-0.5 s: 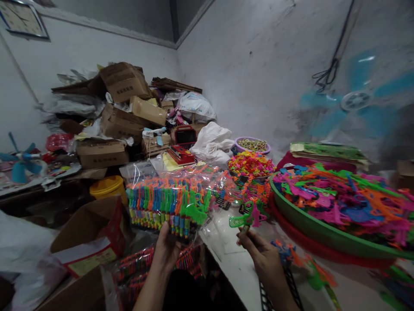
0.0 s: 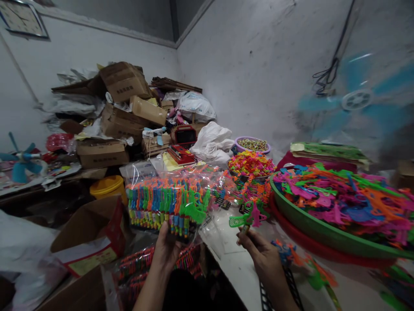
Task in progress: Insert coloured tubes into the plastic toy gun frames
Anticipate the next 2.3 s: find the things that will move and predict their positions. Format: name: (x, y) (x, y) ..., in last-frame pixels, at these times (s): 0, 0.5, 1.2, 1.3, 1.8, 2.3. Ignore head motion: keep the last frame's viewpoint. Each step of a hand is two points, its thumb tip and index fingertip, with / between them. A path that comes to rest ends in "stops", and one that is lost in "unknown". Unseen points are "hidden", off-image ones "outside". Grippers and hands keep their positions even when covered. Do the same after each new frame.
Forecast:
right hand: (241, 234)/(237, 233) (240, 233)/(237, 237) (241, 232)/(242, 234) (241, 231)/(245, 234) (243, 231)/(248, 238) (241, 232)/(247, 237)

